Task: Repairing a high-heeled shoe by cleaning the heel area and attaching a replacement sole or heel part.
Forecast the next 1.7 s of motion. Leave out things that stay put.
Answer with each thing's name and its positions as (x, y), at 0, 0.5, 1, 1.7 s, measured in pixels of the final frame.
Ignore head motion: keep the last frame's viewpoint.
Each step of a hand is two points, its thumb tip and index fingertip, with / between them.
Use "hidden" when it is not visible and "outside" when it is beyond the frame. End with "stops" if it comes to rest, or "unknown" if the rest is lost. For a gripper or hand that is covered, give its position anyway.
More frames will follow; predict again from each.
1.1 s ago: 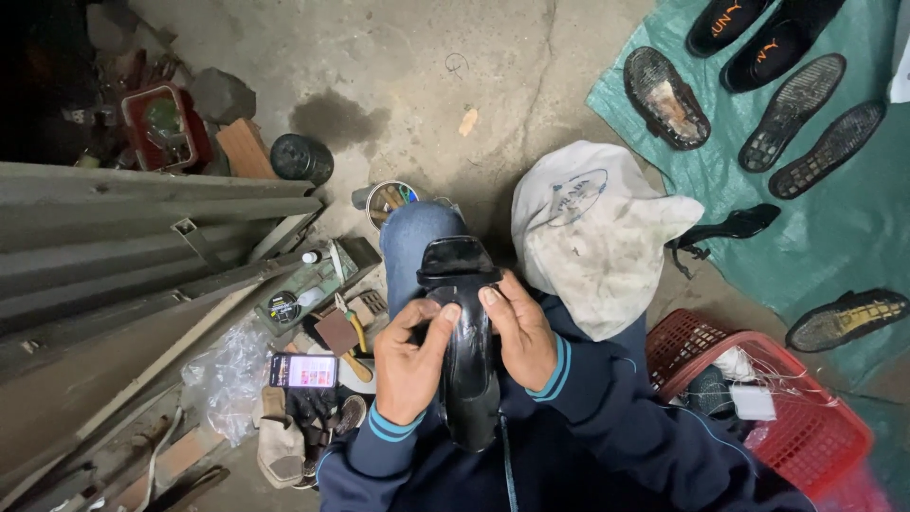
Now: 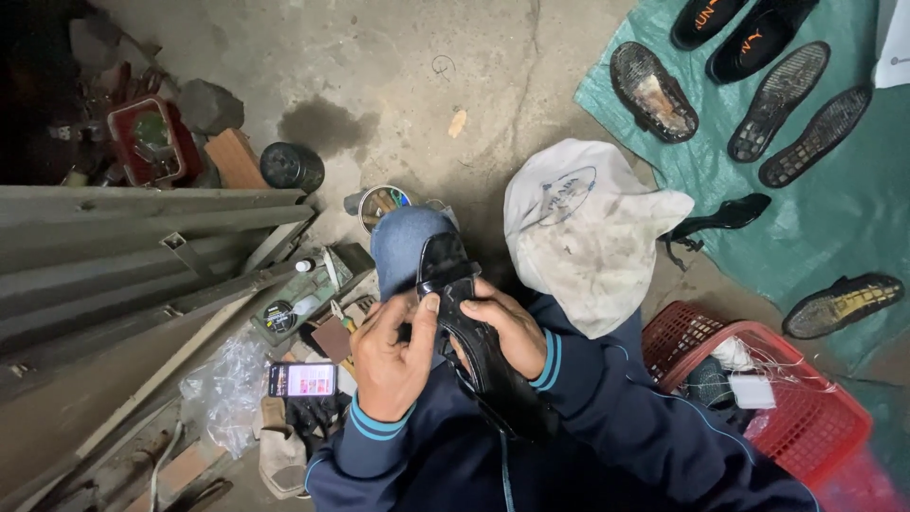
left hand: (429, 293)/(428, 321) (421, 292)/(430, 290) (428, 284)/(439, 295) (428, 291)/(427, 278)
right hand: (456, 307)/(445, 294) (444, 307)/(441, 266) (462, 280)/(452, 289) (476, 278)/(489, 304)

